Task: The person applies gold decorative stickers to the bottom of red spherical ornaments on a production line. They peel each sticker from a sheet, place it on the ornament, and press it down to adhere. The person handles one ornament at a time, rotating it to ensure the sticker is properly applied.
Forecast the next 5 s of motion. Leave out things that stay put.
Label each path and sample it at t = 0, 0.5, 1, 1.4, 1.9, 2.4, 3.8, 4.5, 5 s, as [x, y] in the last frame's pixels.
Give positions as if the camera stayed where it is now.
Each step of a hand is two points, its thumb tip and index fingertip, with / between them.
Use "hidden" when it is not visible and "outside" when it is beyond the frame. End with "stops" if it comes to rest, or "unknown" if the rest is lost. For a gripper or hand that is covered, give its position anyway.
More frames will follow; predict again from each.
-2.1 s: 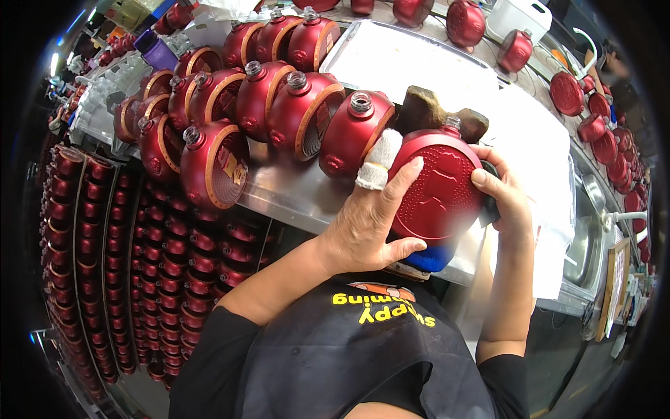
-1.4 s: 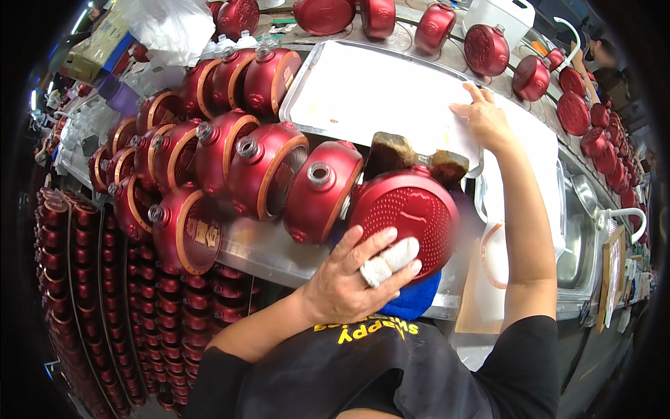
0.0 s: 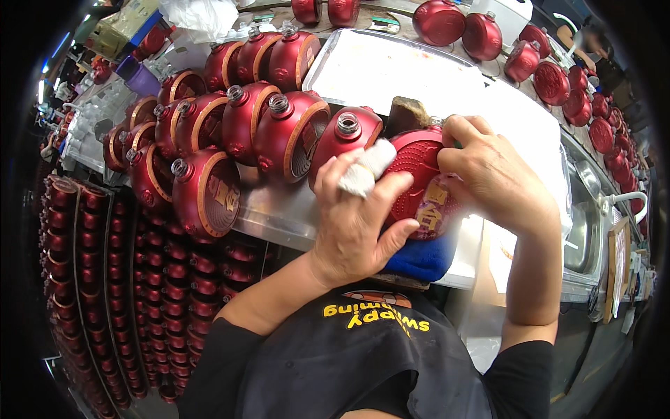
gold character sticker: [433, 206] [427, 193] [426, 192] stops
left hand: [416, 224]/[406, 176] [410, 255]/[418, 218] [411, 257]/[420, 222] [422, 255]/[423, 202] [423, 259]/[423, 205] [427, 232]/[428, 173] [426, 226]/[421, 165] [426, 235]/[424, 180] [420, 258]/[423, 216]
right hand: [445, 176]/[455, 171] [440, 164]/[449, 155] [436, 160]/[447, 154] [442, 204]/[440, 163] [440, 207]/[437, 167] [440, 203]/[438, 162] [433, 202]/[438, 166] [435, 201]/[438, 164] [432, 161]/[458, 152]

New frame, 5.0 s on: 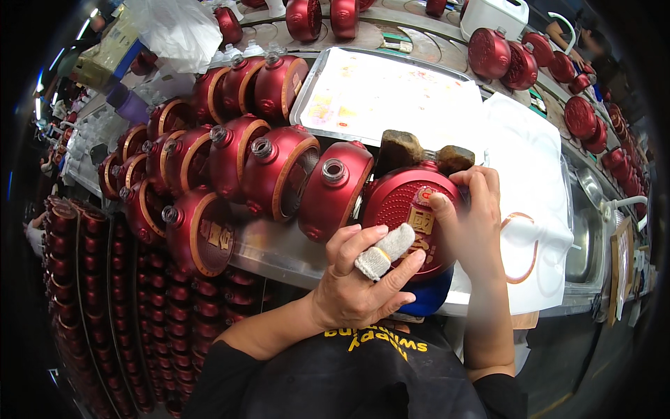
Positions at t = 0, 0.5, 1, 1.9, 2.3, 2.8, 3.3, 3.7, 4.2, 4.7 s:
left hand: [413, 298]/[416, 255] [401, 294]/[411, 266] [399, 296]/[412, 268] [410, 291]/[418, 250] [428, 266]/[427, 202] [426, 271]/[422, 212] [412, 285]/[407, 232] [411, 284]/[408, 233] [411, 284]/[405, 234] [429, 257]/[422, 197]
right hand: [426, 196]/[455, 182] [430, 194]/[457, 181] [431, 197]/[457, 183] [432, 200]/[457, 183] [429, 236]/[440, 195] [423, 240]/[433, 200] [424, 241]/[428, 204] [422, 236]/[427, 197] [426, 233]/[432, 195] [441, 232]/[455, 197]

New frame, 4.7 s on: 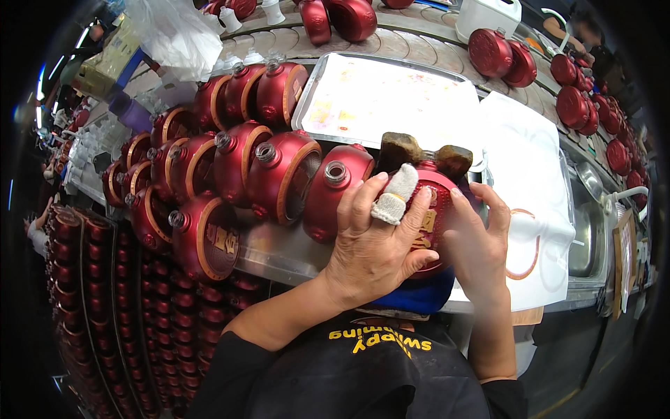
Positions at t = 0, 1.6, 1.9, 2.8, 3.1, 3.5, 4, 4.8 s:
green squeegee card: hidden hidden hidden [485, 210] [479, 203] [460, 239] [433, 282] [453, 250]
left hand: [431, 255]/[422, 196] [404, 293]/[400, 247] [406, 293]/[403, 250] [433, 255]/[423, 199] [432, 254]/[429, 202] [397, 296]/[387, 247] [419, 286]/[427, 224] [375, 303]/[378, 277]
right hand: [443, 229]/[454, 195] [440, 259]/[453, 219] [442, 257]/[457, 217] [482, 209]/[488, 199] [474, 200]/[479, 193] [416, 258]/[419, 252] [442, 280]/[444, 274] [518, 252]/[510, 234]

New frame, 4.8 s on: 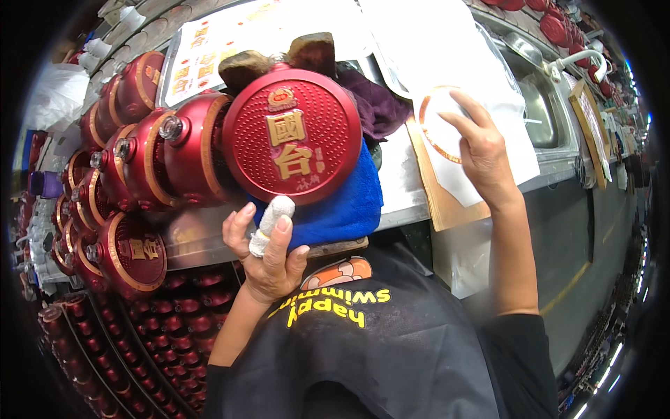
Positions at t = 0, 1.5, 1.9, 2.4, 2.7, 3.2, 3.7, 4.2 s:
copper-gold ring sticker: [430, 131] [443, 76] [409, 109] [320, 110] [319, 108] [303, 93] [291, 84] [290, 85]
left hand: [304, 247]/[289, 218] [308, 219]/[256, 169] [396, 143]/[394, 115] [269, 143]/[273, 153] [285, 126]/[281, 121] [264, 110]/[254, 116] [255, 95]/[239, 96] [256, 99]/[242, 99]
right hand: [457, 132]/[437, 113] [440, 40]/[450, 42] [431, 104]/[459, 103] [349, 108]/[365, 111] [341, 104]/[310, 77] [321, 89]/[336, 89] [320, 79]/[336, 78] [320, 78]/[327, 75]

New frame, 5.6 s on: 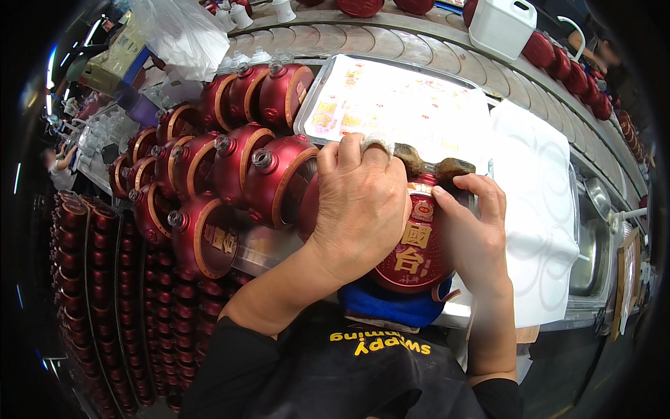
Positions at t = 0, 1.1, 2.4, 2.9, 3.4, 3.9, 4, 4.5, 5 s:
red round bottle with dotted face: [417, 237] [419, 239] [401, 238] [397, 239] [399, 238] [402, 238] stops
copper-gold ring sticker: [422, 189] [431, 191] [404, 188] [400, 188] [402, 188] [404, 187] [405, 187] [413, 186] [415, 186]
left hand: [400, 183]/[389, 179] [414, 224]/[423, 180] [387, 236]/[382, 200] [386, 225]/[365, 198] [377, 216]/[361, 205] [369, 224]/[357, 209] [368, 222]/[358, 210] [401, 239]/[396, 191] [400, 237]/[399, 191]
right hand: [458, 217]/[438, 192] [447, 218]/[443, 189] [427, 220]/[424, 184] [429, 218]/[425, 184] [430, 218]/[426, 185] [430, 218]/[427, 183] [430, 218]/[426, 182] [430, 219]/[427, 184] [440, 217]/[433, 190]

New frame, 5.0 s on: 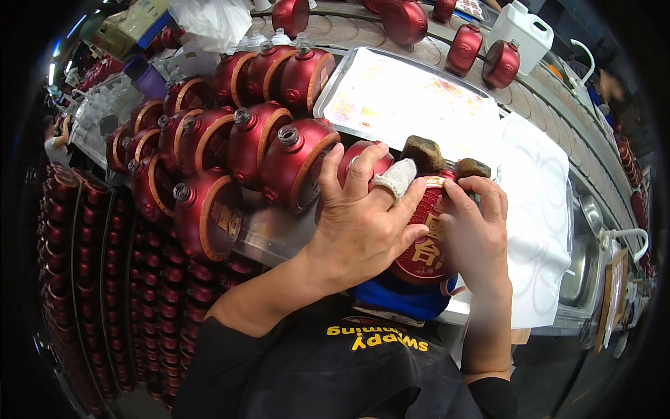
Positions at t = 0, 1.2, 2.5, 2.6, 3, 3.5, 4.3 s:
red round bottle with dotted face: [424, 230] [418, 229] [440, 230] stops
copper-gold ring sticker: [433, 182] [414, 185] [444, 182] [447, 183] [479, 239] [585, 238] [580, 258]
left hand: [415, 230]/[419, 185] [379, 227]/[382, 218] [412, 186]/[402, 173] [415, 185]/[404, 174] [452, 238]/[456, 226] [405, 268]/[389, 205] [458, 285]/[468, 241]
right hand: [451, 215]/[450, 187] [441, 214]/[435, 179] [474, 203]/[475, 174] [476, 206]/[478, 177] [482, 245]/[485, 237] [591, 260]/[588, 267] [597, 255]/[596, 260]

